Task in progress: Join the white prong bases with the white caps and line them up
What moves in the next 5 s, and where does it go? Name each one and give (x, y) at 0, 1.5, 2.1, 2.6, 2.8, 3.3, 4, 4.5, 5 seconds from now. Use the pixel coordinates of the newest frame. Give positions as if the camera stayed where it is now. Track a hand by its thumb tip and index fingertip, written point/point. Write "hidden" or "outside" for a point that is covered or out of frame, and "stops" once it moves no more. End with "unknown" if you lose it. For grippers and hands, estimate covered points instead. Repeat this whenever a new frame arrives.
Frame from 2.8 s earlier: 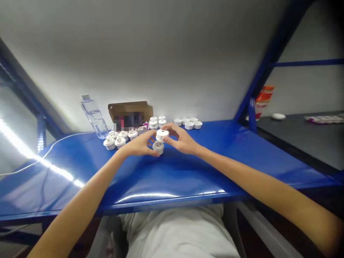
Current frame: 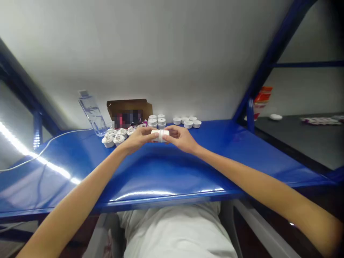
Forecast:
white prong base: (155, 135) (154, 133) (154, 133) (155, 134) (156, 134) (156, 134) (160, 137) (167, 140) (174, 131)
white cap: (164, 135) (164, 131) (163, 133) (164, 134) (165, 134) (164, 134) (167, 137) (171, 135) (175, 125)
left hand: (160, 136)/(161, 134) (157, 129)/(158, 130) (156, 129)/(158, 132) (159, 134)/(160, 131) (161, 138)/(160, 130) (160, 137)/(159, 130) (165, 143)/(160, 135) (164, 145)/(163, 141) (164, 149)/(164, 147)
right hand: (163, 136)/(162, 134) (163, 136)/(165, 127) (163, 141)/(163, 129) (163, 136)/(164, 132) (165, 130)/(164, 132) (166, 133)/(164, 127) (166, 131)/(167, 139) (170, 132)/(173, 134) (177, 130)/(175, 123)

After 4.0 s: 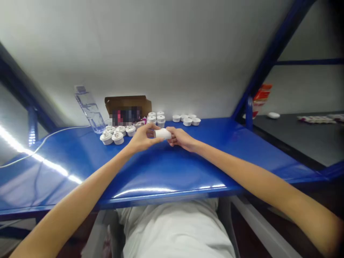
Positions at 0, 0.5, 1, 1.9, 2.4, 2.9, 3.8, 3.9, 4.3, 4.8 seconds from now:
white prong base: (159, 134) (166, 137) (174, 128) (168, 119) stops
white cap: (167, 134) (170, 132) (174, 123) (168, 114) stops
white prong base: (131, 130) (131, 130) (131, 130) (131, 130) (131, 132) (153, 139) (156, 137) (154, 131) (154, 134) (159, 133)
white cap: (176, 118) (176, 118) (176, 118) (175, 119) (171, 131) (168, 130) (164, 133) (165, 131) (162, 133) (168, 133)
left hand: (164, 141)/(160, 132) (163, 142)/(162, 139) (163, 147)/(163, 144) (161, 147)/(162, 146) (137, 132)/(136, 126) (157, 141)/(158, 130) (162, 140)/(162, 135) (161, 135)/(161, 133) (158, 126)/(159, 138) (165, 140)/(162, 130)
right hand: (166, 128)/(166, 136) (169, 130)/(172, 131) (176, 127)/(174, 120) (175, 125)/(173, 114) (172, 135)/(168, 127) (165, 133)/(170, 127) (165, 141)/(164, 130) (166, 140)/(165, 128) (163, 141)/(163, 132) (168, 122)/(164, 135)

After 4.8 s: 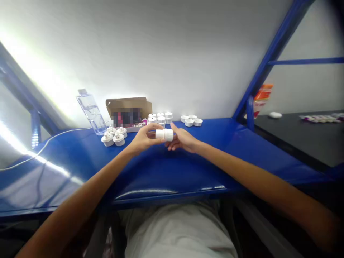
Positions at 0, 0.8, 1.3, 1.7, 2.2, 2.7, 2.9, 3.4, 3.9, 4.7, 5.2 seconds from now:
white prong base: (160, 135) (159, 136) (164, 141) (177, 128) (176, 122) stops
white cap: (169, 135) (167, 136) (170, 138) (177, 123) (176, 117) (177, 114) stops
white prong base: (122, 132) (122, 132) (122, 132) (122, 132) (122, 132) (122, 132) (122, 132) (122, 134) (157, 143) (164, 145) (158, 138)
white cap: (189, 123) (189, 123) (189, 123) hidden hidden hidden (188, 123) (172, 141) (170, 143) (167, 139) (167, 137)
left hand: (166, 141)/(162, 131) (167, 143)/(160, 133) (165, 144)/(163, 140) (164, 150)/(166, 147) (165, 150)/(165, 150) (165, 150)/(165, 151) (165, 145)/(161, 151) (127, 132)/(125, 127) (159, 145)/(160, 137) (169, 152)/(166, 137) (161, 130)/(163, 137)
right hand: (169, 123)/(164, 136) (166, 128)/(166, 138) (169, 125)/(171, 139) (178, 126)/(180, 121) (183, 124)/(178, 117) (186, 123)/(184, 115) (188, 131)/(186, 116) (176, 150)/(170, 138) (171, 149)/(169, 139) (167, 147)/(165, 136) (167, 145)/(165, 134)

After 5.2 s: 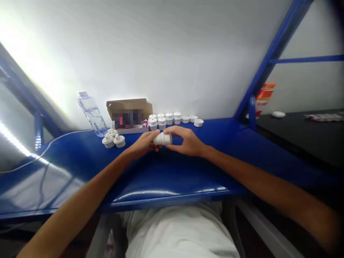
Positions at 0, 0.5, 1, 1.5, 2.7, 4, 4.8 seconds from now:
white prong base: (158, 139) (160, 138) (161, 138) (177, 136) (171, 125) stops
white cap: (167, 138) (168, 137) (169, 139) (178, 129) (171, 119) stops
white prong base: (119, 141) (119, 141) (119, 141) (119, 141) (119, 141) (121, 141) (161, 147)
white cap: (185, 119) (185, 119) (185, 119) (185, 119) hidden (171, 137) (161, 142)
left hand: (162, 131)/(164, 138) (164, 135)/(161, 135) (165, 142)/(159, 135) (167, 139)/(162, 140) (168, 147)/(165, 148) (123, 142)/(129, 136) (166, 154)/(164, 141)
right hand: (167, 146)/(165, 135) (165, 138)/(168, 131) (167, 134)/(168, 136) (175, 133)/(175, 125) (179, 130)/(179, 117) (170, 142)/(169, 135) (163, 149)/(158, 139)

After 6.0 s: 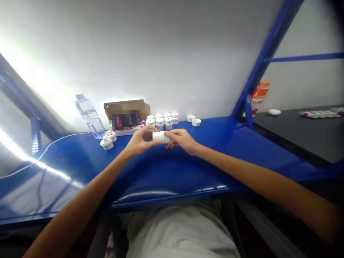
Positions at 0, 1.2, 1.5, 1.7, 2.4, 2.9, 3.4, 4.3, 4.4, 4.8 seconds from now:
white prong base: (157, 137) (160, 139) (159, 138) (161, 139) (162, 140) (181, 131) (180, 126) (183, 120) stops
white cap: (166, 137) (168, 139) (167, 138) (169, 139) (169, 139) (185, 126) (181, 120) (183, 114) stops
left hand: (163, 144)/(158, 135) (165, 145)/(161, 135) (165, 142)/(160, 135) (166, 142)/(161, 135) (165, 146)/(165, 142) (167, 153)/(167, 149) (166, 154)/(166, 152) (166, 153)/(165, 153) (166, 153)/(165, 153) (128, 131)/(124, 128)
right hand: (164, 132)/(165, 140) (165, 130)/(163, 141) (164, 134)/(164, 137) (166, 131)/(164, 136) (166, 132)/(167, 140) (182, 125)/(184, 124) (182, 126)/(182, 123) (180, 132)/(179, 122) (179, 132)/(179, 122) (191, 127)/(192, 120)

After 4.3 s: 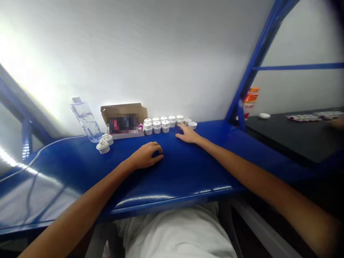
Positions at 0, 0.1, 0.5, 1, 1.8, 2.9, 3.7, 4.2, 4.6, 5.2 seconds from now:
white prong base: (103, 147) (103, 147) (105, 148) (120, 147) (158, 152) (151, 144) stops
white cap: (192, 125) (192, 125) (190, 127) (169, 139) (162, 147) (162, 141) (161, 142) (162, 141) (162, 142) (163, 139)
left hand: (163, 156)/(162, 156) (163, 157)/(163, 156) (126, 134)/(121, 131) (124, 150)/(122, 141) (164, 158)/(161, 143) (154, 135)/(157, 146) (154, 137)/(155, 143) (155, 136)/(155, 141) (155, 138)/(155, 141) (155, 141)/(154, 139)
right hand: (176, 135)/(175, 125) (176, 135)/(175, 125) (187, 130)/(189, 123) (168, 142)/(164, 140) (159, 151)/(153, 144) (165, 150)/(158, 143) (161, 151)/(157, 143) (161, 148)/(158, 143) (160, 151)/(158, 140) (159, 147)/(160, 138)

